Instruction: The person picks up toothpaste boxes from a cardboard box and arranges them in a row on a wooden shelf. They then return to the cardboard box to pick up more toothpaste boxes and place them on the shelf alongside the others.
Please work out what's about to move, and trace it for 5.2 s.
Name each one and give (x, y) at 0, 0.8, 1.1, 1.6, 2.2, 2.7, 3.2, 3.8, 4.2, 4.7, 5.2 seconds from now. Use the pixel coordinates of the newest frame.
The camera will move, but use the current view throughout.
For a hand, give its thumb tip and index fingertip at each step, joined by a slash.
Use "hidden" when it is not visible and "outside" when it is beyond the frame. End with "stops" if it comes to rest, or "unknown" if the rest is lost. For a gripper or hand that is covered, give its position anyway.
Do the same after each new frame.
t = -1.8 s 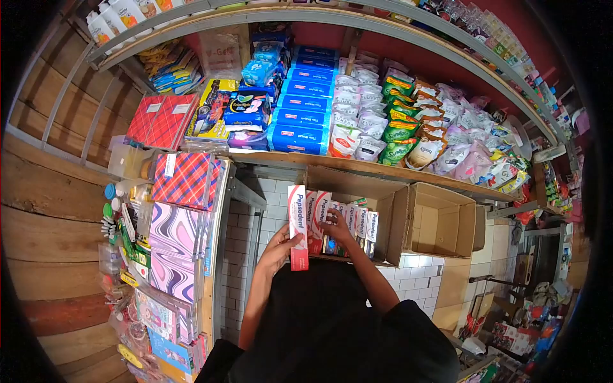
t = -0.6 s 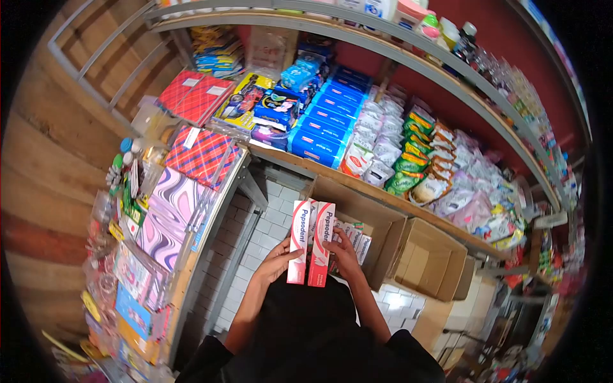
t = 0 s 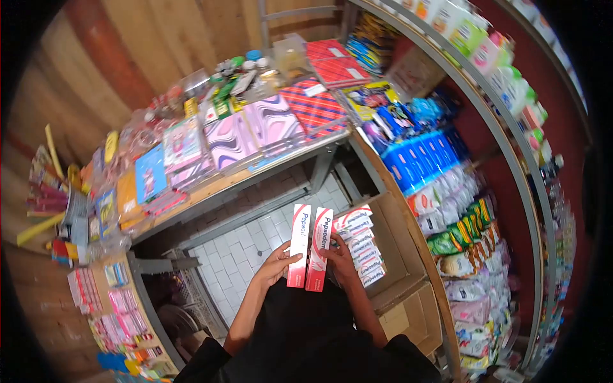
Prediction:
red and white Pepsodent toothpaste box: (299, 246) (165, 303) (139, 306) (109, 305) (95, 324) (92, 328) (88, 323) (88, 320) (88, 321) (87, 318) (67, 292)
red and white Pepsodent toothpaste box: (319, 249) (195, 290) (161, 291) (121, 289) (94, 306) (92, 308) (91, 307) (85, 309) stops
left hand: (301, 255)/(302, 242) (185, 303)/(185, 291) (158, 305)/(158, 296) (126, 302)/(127, 299) (110, 321)/(110, 319) (106, 324)/(106, 322) (102, 319)/(102, 317) (102, 316)/(103, 315) (102, 317)/(103, 316) (102, 314)/(102, 313) (83, 287)/(84, 285)
right hand: (322, 250)/(326, 233) (200, 300)/(193, 279) (172, 303)/(159, 281) (134, 290)/(118, 282) (97, 304)/(94, 304) (93, 307)/(92, 306) (92, 306)/(90, 298) (96, 309)/(89, 309) (90, 310)/(86, 311) (86, 310)/(83, 309) (85, 290)/(74, 288)

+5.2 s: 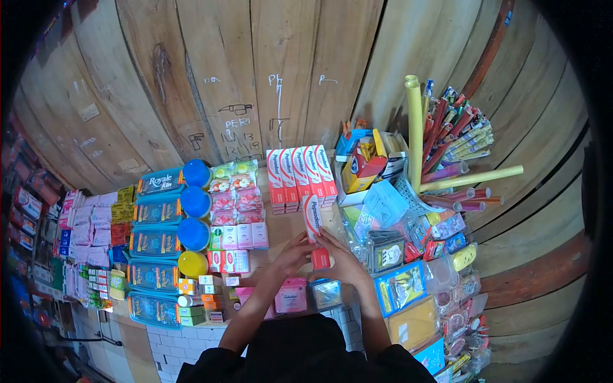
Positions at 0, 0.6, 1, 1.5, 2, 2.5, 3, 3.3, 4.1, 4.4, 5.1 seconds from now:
red and white Pepsodent toothpaste box: (315, 231) (331, 195) (328, 173) (325, 166) (325, 165) (325, 166) (327, 167) (326, 168) (326, 168) (326, 168) hidden
left hand: (317, 245)/(318, 231) (332, 218)/(331, 207) (329, 213)/(330, 204) (329, 215)/(331, 209) (325, 222)/(327, 214) (321, 226)/(322, 217) (322, 243)/(325, 233) (326, 288)/(334, 286) (288, 364)/(282, 357) (277, 359)/(273, 349) outside/(294, 377)
right hand: (316, 271)/(319, 234) (340, 228)/(334, 199) (337, 203)/(330, 176) (332, 196)/(327, 169) (326, 198)/(328, 170) (329, 198)/(328, 172) (331, 205)/(333, 182) (324, 255)/(325, 244) (295, 356)/(299, 361) (285, 374)/(285, 376) outside

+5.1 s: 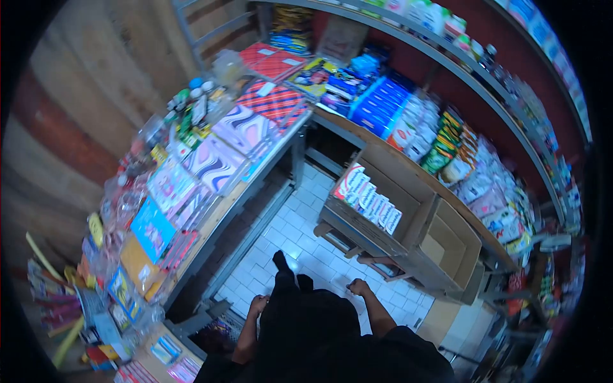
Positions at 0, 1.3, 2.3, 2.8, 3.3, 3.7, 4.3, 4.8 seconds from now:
red and white Pepsodent toothpaste box: (349, 181) (349, 181) (366, 174) (369, 168) (352, 169) (347, 172) (349, 170) (342, 171)
white and blue Pepsodent toothpaste box: hidden (372, 186) (372, 186) (372, 186) (372, 186) (373, 186) (373, 184) (384, 154)
left hand: (270, 293)/(269, 300) (279, 235)/(275, 240) (316, 176)/(315, 177) (366, 175)/(365, 170) (353, 173)/(355, 169) (349, 173)/(350, 170) (349, 173)/(350, 169) (341, 173)/(343, 171)
right hand: (345, 286)/(351, 286) (355, 172)/(366, 166) (374, 166)/(380, 159) (386, 148)/(390, 142) (367, 188)/(377, 181) (363, 193)/(375, 186) (362, 198)/(371, 193) (375, 177)/(381, 169)

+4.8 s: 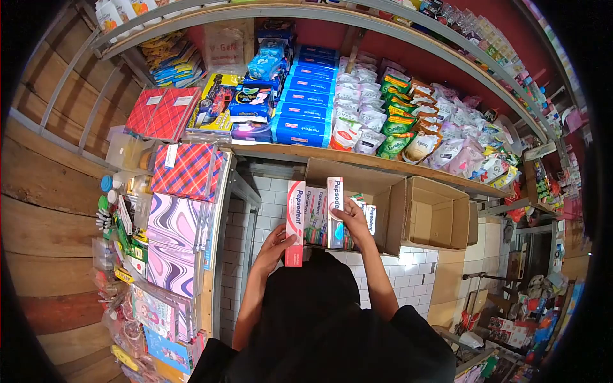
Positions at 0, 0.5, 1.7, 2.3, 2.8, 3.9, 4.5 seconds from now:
red and white Pepsodent toothpaste box: (295, 224) (285, 245) (272, 353) outside outside outside outside
white and blue Pepsodent toothpaste box: (335, 213) (308, 245) (272, 378) outside outside outside outside
left hand: (295, 237)/(295, 226) (286, 258)/(285, 246) (287, 354)/(275, 345) outside outside outside outside
right hand: (334, 212)/(337, 195) (314, 246)/(317, 223) (290, 341)/(263, 323) outside outside outside outside

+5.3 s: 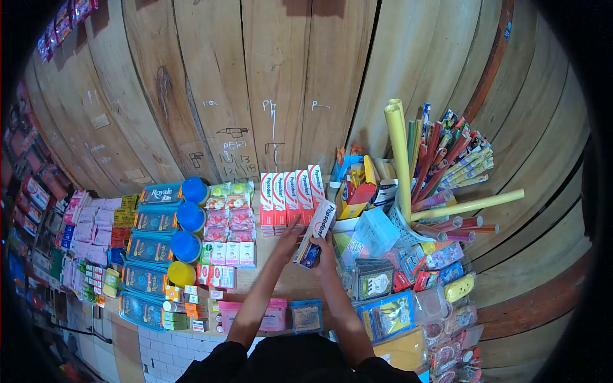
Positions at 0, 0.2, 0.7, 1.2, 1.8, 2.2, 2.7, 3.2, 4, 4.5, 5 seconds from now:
white and blue Pepsodent toothpaste box: (315, 235) (314, 232) (311, 230) (293, 238) (294, 233) (291, 201) (291, 194) (290, 191) (294, 194) stops
left hand: (303, 226)/(299, 214) (304, 223)/(299, 211) (303, 217)/(300, 207) (286, 234)/(287, 229) (287, 229)/(286, 222) (283, 231)/(286, 225) (285, 221)/(287, 215) (285, 231)/(292, 231) (332, 343)/(333, 350) (343, 358)/(341, 364) (318, 377)/(314, 380)
right hand: (312, 240)/(320, 225) (311, 237)/(317, 221) (308, 233)/(316, 220) (290, 246)/(297, 228) (291, 263)/(296, 236) (296, 238)/(293, 220) (291, 214)/(292, 201) (291, 212)/(290, 200) outside outside outside

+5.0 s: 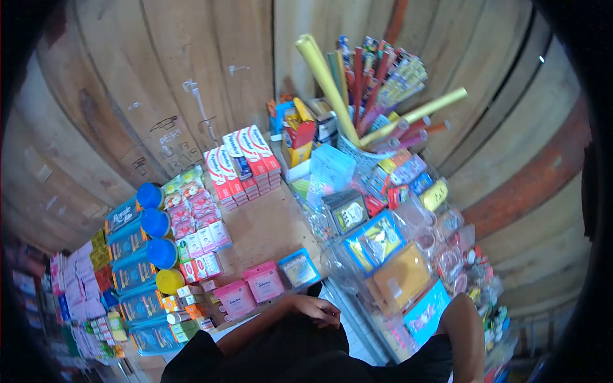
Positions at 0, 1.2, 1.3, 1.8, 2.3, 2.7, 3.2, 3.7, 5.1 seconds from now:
left hand: (337, 323)/(335, 328) (324, 361)/(318, 357) (328, 364)/(322, 361) (334, 370)/(331, 365) outside outside outside outside outside

